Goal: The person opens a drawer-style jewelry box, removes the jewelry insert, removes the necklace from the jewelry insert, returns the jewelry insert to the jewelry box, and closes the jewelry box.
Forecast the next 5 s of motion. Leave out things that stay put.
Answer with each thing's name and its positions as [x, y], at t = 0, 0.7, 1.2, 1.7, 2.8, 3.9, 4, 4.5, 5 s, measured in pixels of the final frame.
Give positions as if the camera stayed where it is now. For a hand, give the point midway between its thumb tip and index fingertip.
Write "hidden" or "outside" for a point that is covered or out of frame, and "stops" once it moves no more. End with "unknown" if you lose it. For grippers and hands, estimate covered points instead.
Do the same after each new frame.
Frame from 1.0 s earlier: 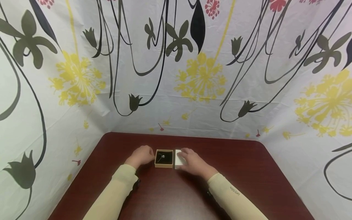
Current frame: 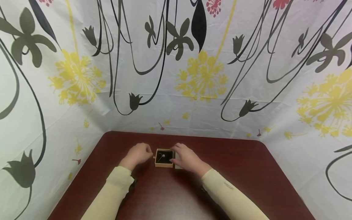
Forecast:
right hand: [173, 155] [167, 156] [167, 159] [168, 160] [168, 160] [167, 159] [168, 159] [168, 156] [168, 155]

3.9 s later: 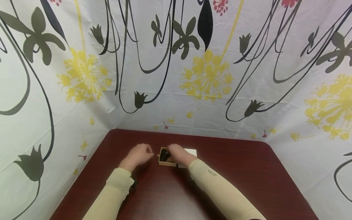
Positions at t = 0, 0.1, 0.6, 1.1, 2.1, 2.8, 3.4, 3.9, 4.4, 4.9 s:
black jewelry insert: [165, 155] [165, 155] [165, 154] [166, 153] [168, 150] [170, 146] [172, 142] [173, 141] [172, 144] [173, 147]
thin necklace with pendant: [166, 153] [166, 153] [166, 152] [166, 150] [168, 146] [171, 142] [172, 139] [173, 138] [173, 141] [173, 143]
left hand: [155, 154] [155, 154] [156, 154] [155, 154] [156, 154] [156, 154] [156, 154] [156, 154] [157, 152] [162, 139]
right hand: [171, 158] [171, 158] [172, 155] [172, 154] [173, 150] [175, 147] [177, 144] [177, 142] [178, 146] [177, 148]

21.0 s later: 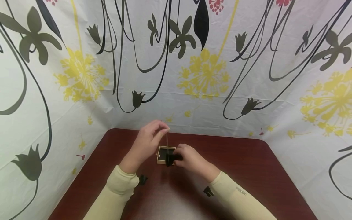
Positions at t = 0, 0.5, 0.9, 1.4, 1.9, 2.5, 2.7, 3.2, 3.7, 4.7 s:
black jewelry insert: [173, 158] [174, 159] [174, 159] [174, 159] [175, 160] [175, 160] [176, 160] [177, 160] [179, 160] [182, 159]
right hand: [177, 160] [177, 160] [177, 160] [178, 161] [178, 161] [179, 162] [179, 162] [180, 162] [181, 163] [184, 162]

